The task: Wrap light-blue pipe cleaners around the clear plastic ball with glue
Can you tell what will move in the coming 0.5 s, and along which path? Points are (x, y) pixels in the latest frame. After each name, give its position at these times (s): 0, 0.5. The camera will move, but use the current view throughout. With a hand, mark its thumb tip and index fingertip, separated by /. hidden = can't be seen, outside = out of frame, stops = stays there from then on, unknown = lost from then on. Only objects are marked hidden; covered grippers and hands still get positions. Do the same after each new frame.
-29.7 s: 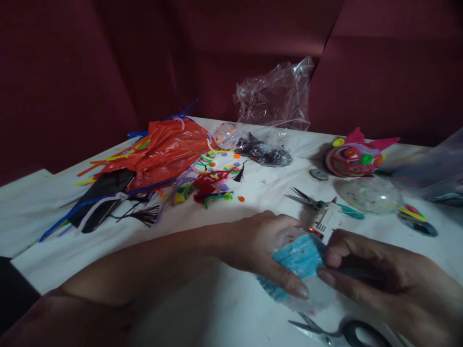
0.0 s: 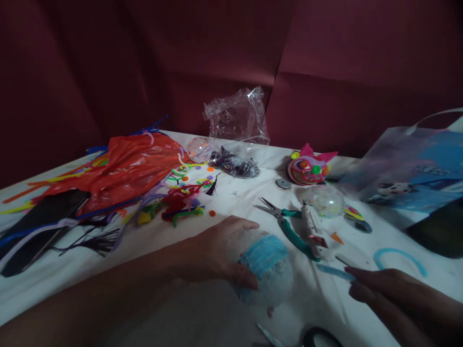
clear plastic ball wrapped in light-blue pipe cleaners: (265, 268) (291, 267)
left hand: (260, 291)/(258, 227) (323, 284)/(300, 334)

